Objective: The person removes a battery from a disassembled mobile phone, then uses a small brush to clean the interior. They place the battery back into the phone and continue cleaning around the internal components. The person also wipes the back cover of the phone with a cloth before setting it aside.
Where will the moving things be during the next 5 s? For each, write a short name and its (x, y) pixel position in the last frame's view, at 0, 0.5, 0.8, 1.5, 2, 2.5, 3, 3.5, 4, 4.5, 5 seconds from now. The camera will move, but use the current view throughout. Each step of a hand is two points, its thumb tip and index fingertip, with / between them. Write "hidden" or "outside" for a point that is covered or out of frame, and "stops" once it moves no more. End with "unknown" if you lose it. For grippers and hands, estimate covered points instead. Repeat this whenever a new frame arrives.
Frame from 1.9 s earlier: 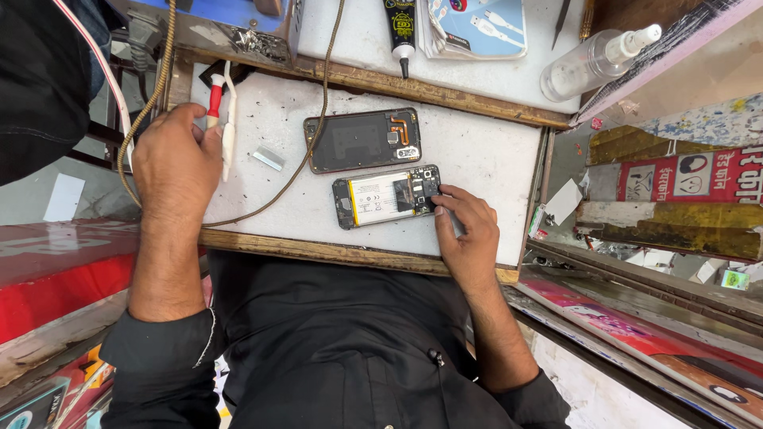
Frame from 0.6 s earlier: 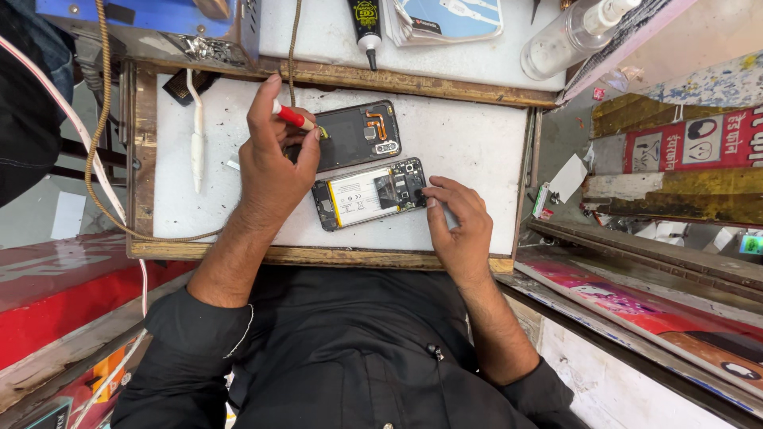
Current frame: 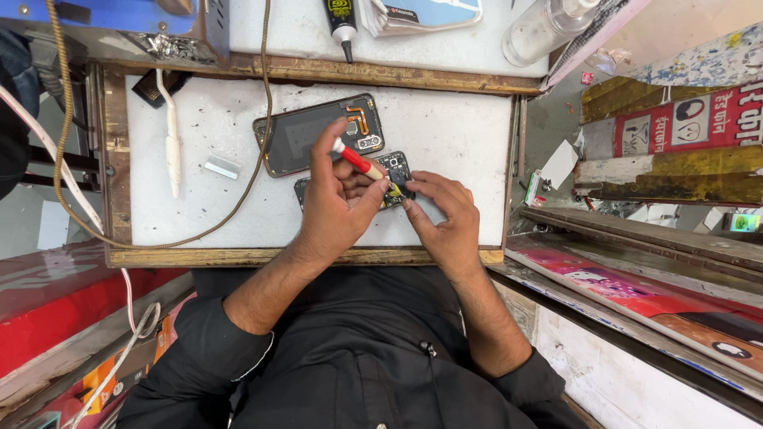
red-handled screwdriver: (364, 166) (378, 180) (382, 176) (390, 166) (401, 174) (406, 177) (336, 160) (272, 193) (291, 202) (341, 194) (249, 169)
left hand: (381, 183)/(345, 123) (392, 197)/(364, 142) (400, 209)/(400, 189) (399, 176)/(392, 138) (407, 182)/(408, 142) (411, 184)/(416, 149) (355, 175)/(309, 119) (295, 203)/(234, 156) (308, 212)/(257, 174) (358, 199)/(331, 172) (273, 169)/(213, 141)
right hand: (405, 205)/(409, 187) (404, 207)/(410, 200) (407, 207)/(410, 198) (431, 194)/(440, 163) (436, 193)/(441, 162) (435, 192)/(440, 161) (431, 196)/(430, 167) (414, 204)/(407, 188) (399, 208)/(394, 190) (388, 226)/(392, 177) (381, 225)/(379, 191)

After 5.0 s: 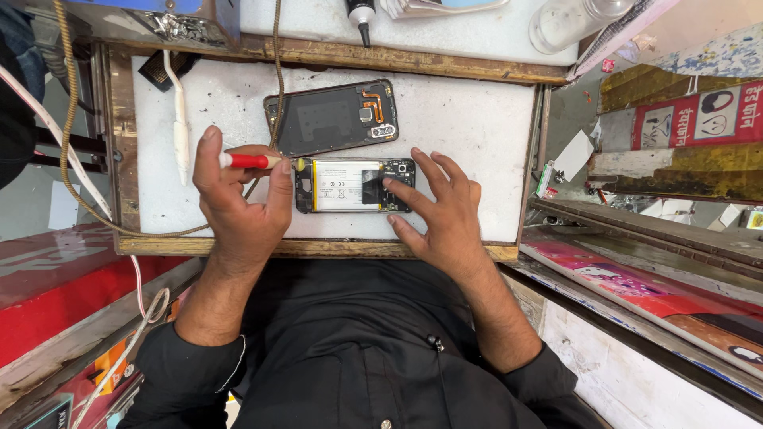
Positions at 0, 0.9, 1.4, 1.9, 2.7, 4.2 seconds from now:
red-handled screwdriver: (258, 161) (249, 174) (265, 167) (276, 163) (293, 156) (295, 150)
left hand: (282, 162)/(221, 132) (269, 173)/(213, 150) (288, 166)/(244, 145) (305, 165)/(295, 139) (299, 160)/(312, 128) (304, 169)/(301, 130)
right hand: (391, 220)/(390, 186) (401, 210)/(399, 180) (401, 207)/(401, 176) (403, 205)/(403, 175) (388, 216)/(396, 171) (388, 219)/(395, 183)

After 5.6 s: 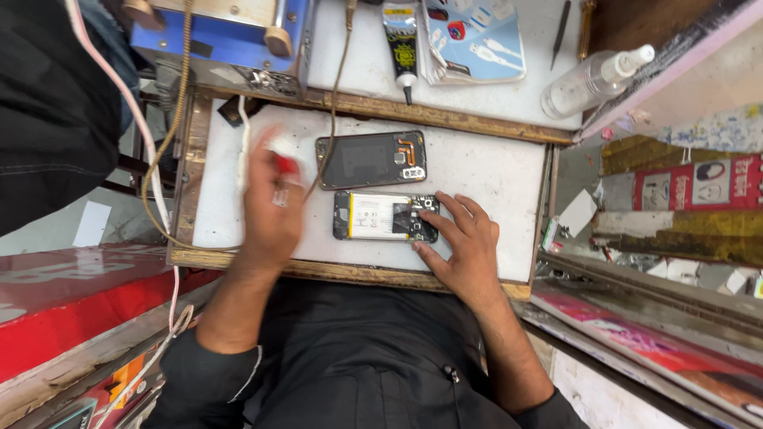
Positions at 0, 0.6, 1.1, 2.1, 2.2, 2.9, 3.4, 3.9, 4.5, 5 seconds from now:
red-handled screwdriver: (285, 168) (292, 194) (214, 128) (296, 139) (297, 141) (274, 206) (296, 224) (297, 229) (302, 227) (299, 223)
brown braided cable: (200, 250) (195, 251) (121, 223) (157, 232) stops
left hand: (297, 171)/(282, 126) (296, 201)/(283, 195) (219, 129)/(206, 120) (311, 143)/(281, 107) (311, 142)/(280, 104) (292, 206)/(239, 176) (313, 228)/(273, 199) (316, 229)/(274, 204) (321, 228)/(278, 203) (320, 223)/(276, 198)

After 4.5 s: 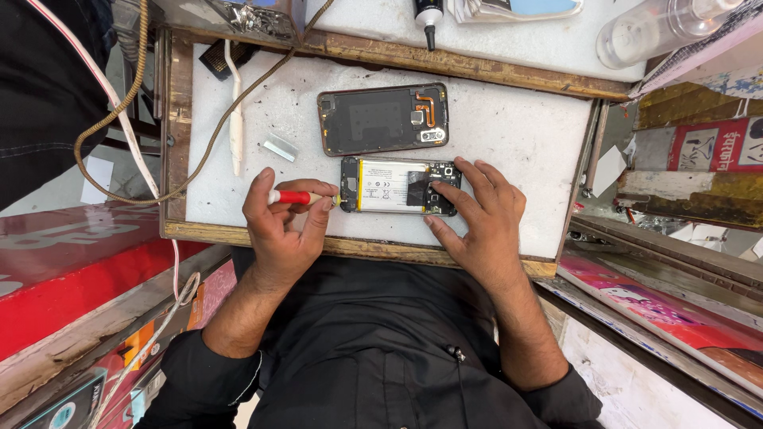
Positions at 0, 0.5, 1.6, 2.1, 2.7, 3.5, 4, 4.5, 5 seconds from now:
red-handled screwdriver: (303, 198) (299, 193) (329, 191) (324, 191) (318, 190) (311, 185) (324, 184) (338, 182) (337, 186)
left hand: (325, 199)/(274, 171) (323, 193)/(271, 166) (343, 196)/(325, 175) (351, 198)/(321, 173) (345, 193)/(309, 167) (336, 184)/(297, 159) (346, 195)/(358, 169) (345, 194)/(348, 166) (344, 201)/(348, 174)

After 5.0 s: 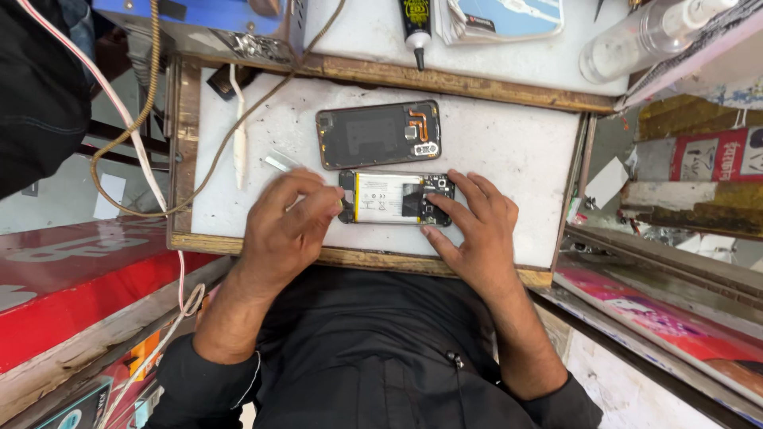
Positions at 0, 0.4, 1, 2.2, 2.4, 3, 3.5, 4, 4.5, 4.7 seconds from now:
red-handled screwdriver: (330, 195) (330, 197) (329, 201) (302, 200) (276, 196) (343, 147) (329, 141) (295, 169) (293, 216) (294, 218)
left hand: (338, 209)/(340, 183) (331, 213)/(349, 192) (338, 206)/(332, 188) (315, 199)/(283, 175) (295, 197)/(245, 169) (355, 155)/(328, 120) (346, 150)/(309, 111) (319, 176)/(267, 139) (314, 219)/(266, 195) (316, 219)/(269, 196)
right hand: (424, 230)/(431, 196) (425, 229)/(432, 197) (426, 231)/(434, 197) (424, 231)/(430, 199) (426, 231)/(432, 199) outside outside (401, 349)/(388, 369) (421, 242)/(405, 241) (422, 241)/(406, 241)

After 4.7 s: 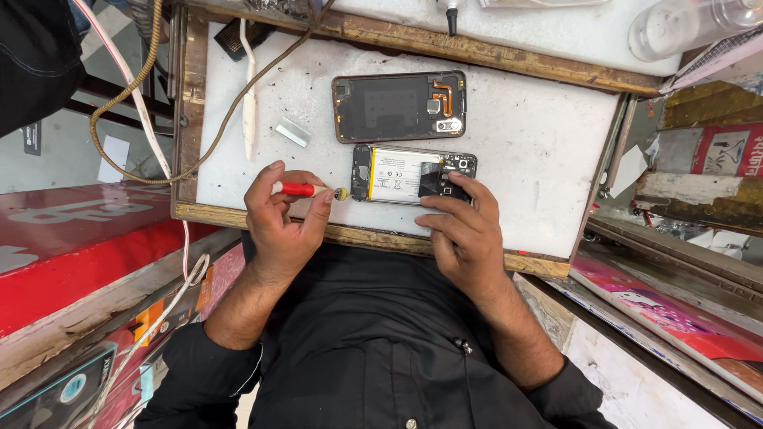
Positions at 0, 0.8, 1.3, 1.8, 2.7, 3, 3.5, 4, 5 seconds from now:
red-handled screwdriver: (306, 191) (360, 215) (307, 190) (358, 206) (199, 174) (141, 201) (373, 222) (400, 224) (369, 213)
left hand: (329, 192)/(281, 165) (364, 219)/(377, 215) (321, 192)/(313, 168) (343, 202)/(350, 188) (206, 180)/(196, 168) (172, 180)/(156, 202) (392, 213)/(397, 200) (419, 216)/(415, 201) (393, 203)/(391, 188)
right hand: (438, 223)/(422, 221) (439, 223)/(424, 218) (443, 225)/(425, 219) (454, 217)/(437, 213) (505, 201)/(504, 195) (496, 189)/(502, 184) (423, 219)/(427, 172) (447, 195)/(454, 184) (450, 197)/(457, 166)

